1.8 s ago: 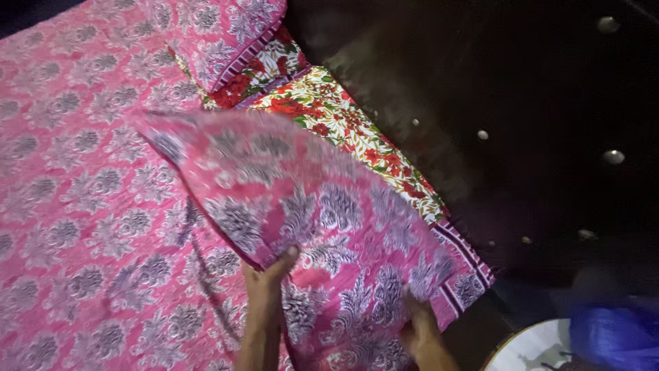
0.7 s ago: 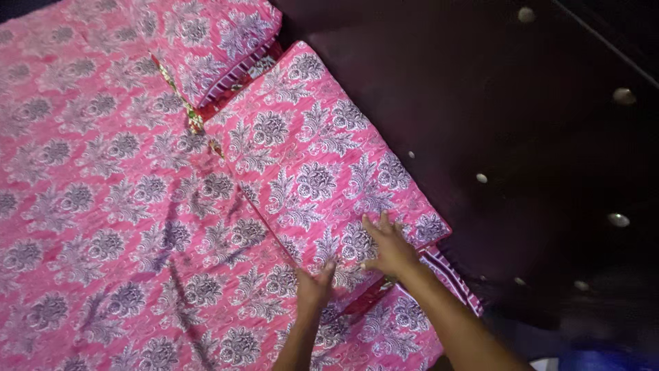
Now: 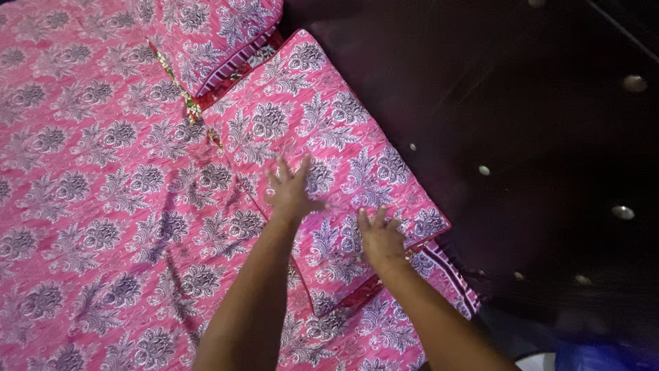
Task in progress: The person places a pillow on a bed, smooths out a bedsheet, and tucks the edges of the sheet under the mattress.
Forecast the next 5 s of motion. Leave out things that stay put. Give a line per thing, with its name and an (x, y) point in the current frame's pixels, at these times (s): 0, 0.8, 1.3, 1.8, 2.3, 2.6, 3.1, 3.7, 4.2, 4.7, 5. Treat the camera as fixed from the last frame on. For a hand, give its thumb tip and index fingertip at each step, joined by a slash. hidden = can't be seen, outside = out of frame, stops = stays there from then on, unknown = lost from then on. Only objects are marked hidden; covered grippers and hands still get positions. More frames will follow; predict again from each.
pink floral pillow: (321, 165) (328, 256) stops
pink floral bedsheet: (118, 216) (118, 216) (135, 262) (109, 333) outside outside (110, 369) (157, 351) (179, 339) (140, 353) outside
left hand: (328, 213)/(309, 154) (294, 310)/(288, 293) outside outside outside outside outside outside outside outside outside
right hand: (363, 257)/(362, 208) (361, 301)/(344, 280) outside outside outside outside outside outside outside/(358, 370) outside outside

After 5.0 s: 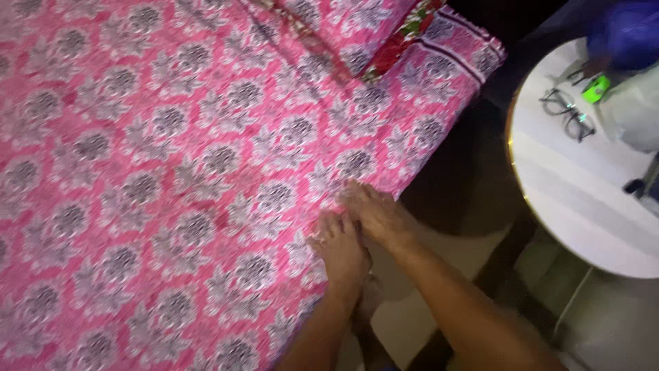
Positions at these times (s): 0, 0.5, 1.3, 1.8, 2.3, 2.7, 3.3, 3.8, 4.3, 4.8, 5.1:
pink floral bedsheet: (175, 165) (122, 204) (111, 252) (89, 313) (33, 345) outside outside outside outside outside outside
left hand: (362, 250)/(348, 214) (327, 304)/(301, 266) (284, 347)/(267, 306) outside/(237, 345) outside outside outside outside outside outside outside
right hand: (353, 216)/(341, 191) (316, 267)/(309, 236) (280, 323)/(275, 301) (269, 360)/(253, 330) outside outside outside outside outside outside outside

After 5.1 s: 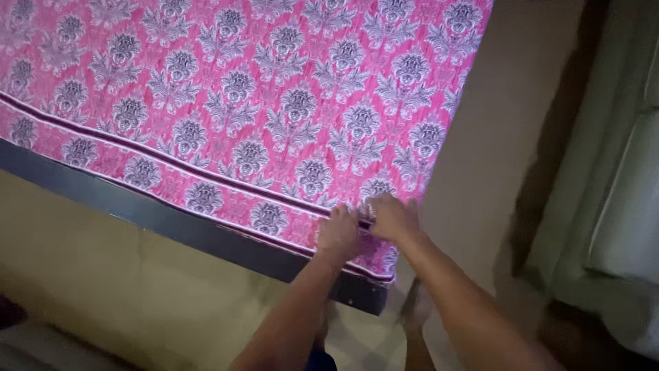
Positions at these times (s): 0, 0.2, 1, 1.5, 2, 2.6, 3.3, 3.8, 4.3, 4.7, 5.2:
pink floral bedsheet: (252, 88) (242, 90) (245, 122) (246, 140) (227, 130) (211, 116) (257, 125) (274, 128) (278, 126) (272, 127) (256, 131)
left hand: (370, 248)/(354, 213) (329, 244)/(338, 207) (326, 254)/(331, 219) (314, 248)/(329, 227) (301, 258)/(303, 235) (278, 274)/(281, 249) (342, 308)/(364, 276) (372, 295)/(382, 285) (362, 301)/(385, 286) (364, 300)/(383, 282) (304, 281)/(296, 250)
right hand: (372, 231)/(372, 218) (355, 261)/(353, 220) (339, 257)/(345, 225) (331, 261)/(336, 225) (300, 278)/(320, 247) (304, 284)/(325, 267) (400, 288)/(407, 278) (394, 284)/(397, 281) (391, 286)/(395, 290) (406, 284)/(405, 276) (319, 286)/(329, 267)

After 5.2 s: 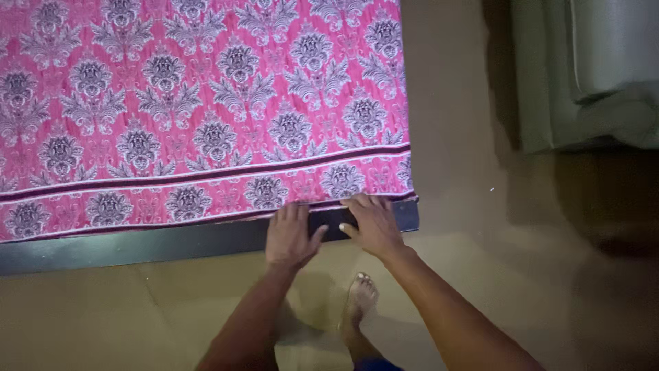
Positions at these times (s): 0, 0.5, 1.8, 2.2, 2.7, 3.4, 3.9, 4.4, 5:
pink floral bedsheet: (201, 93) (139, 103) (124, 106) (112, 109) (108, 110) (42, 109) (48, 111) (53, 112) (34, 110)
left hand: (327, 227)/(304, 202) (280, 254)/(261, 204) (206, 262)/(200, 213) (201, 265)/(193, 216) (165, 254)/(166, 218) (97, 265)/(90, 226) (97, 254)/(102, 223) (86, 266)/(103, 229) (63, 269)/(52, 224)
right hand: (344, 223)/(345, 201) (293, 253)/(285, 202) (296, 251)/(284, 212) (211, 261)/(200, 214) (216, 247)/(204, 222) (126, 264)/(104, 212) (130, 253)/(120, 226) (137, 261)/(130, 233) (137, 261)/(153, 222)

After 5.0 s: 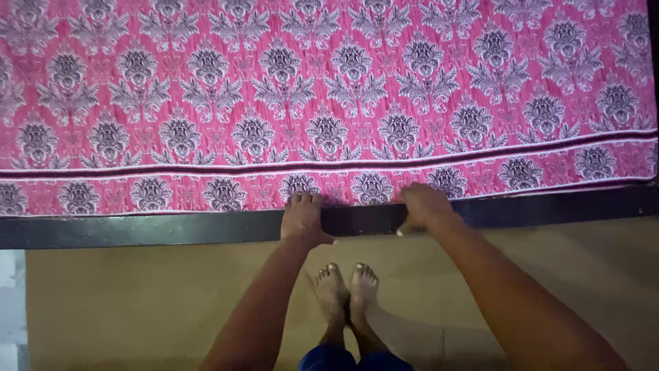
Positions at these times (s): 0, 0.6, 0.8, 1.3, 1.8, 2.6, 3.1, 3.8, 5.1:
pink floral bedsheet: (324, 88) (283, 84) (259, 87) (230, 76) (240, 91) (242, 98) (238, 103) (170, 93) (201, 95)
left hand: (331, 243)/(314, 199) (294, 241)/(290, 202) (293, 240)/(294, 206) (247, 234)/(242, 189) (255, 233)/(249, 202) (238, 239)/(248, 207) (233, 246)/(245, 210) (159, 244)/(162, 193) (168, 252)/(174, 212)
right hand: (405, 237)/(404, 201) (309, 233)/(302, 207) (314, 232)/(309, 210) (259, 241)/(254, 191) (265, 235)/(261, 209) (271, 230)/(262, 205) (270, 234)/(259, 207) (176, 247)/(168, 195) (194, 222)/(193, 213)

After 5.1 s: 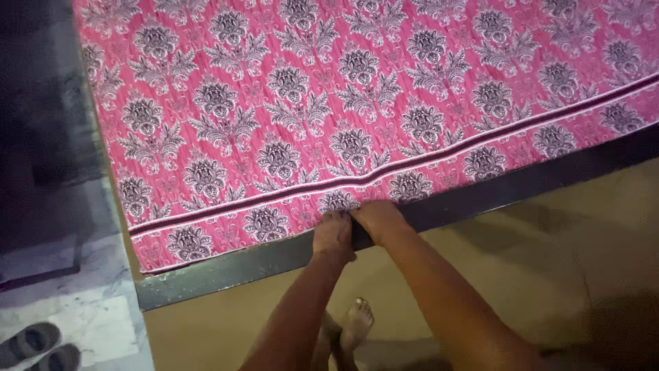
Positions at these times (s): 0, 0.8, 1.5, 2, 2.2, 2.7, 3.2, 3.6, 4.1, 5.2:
pink floral bedsheet: (350, 93) (341, 88) (271, 109) (279, 114) (281, 121) (288, 111) (296, 112) (266, 111) (213, 120) (210, 107)
left hand: (353, 259)/(343, 218) (339, 247)/(310, 216) (239, 293)/(235, 225) (248, 289)/(241, 242) (244, 291)/(238, 246) (236, 293)/(241, 242) (239, 291)/(243, 247) (236, 290)/(239, 236) (166, 307)/(167, 246) (145, 303)/(149, 240)
right hand: (362, 224)/(356, 215) (388, 245)/(362, 207) (268, 277)/(258, 217) (274, 275)/(261, 243) (274, 279)/(258, 244) (276, 271)/(258, 244) (278, 268)/(260, 243) (254, 283)/(246, 238) (190, 286)/(191, 243) (182, 297)/(171, 245)

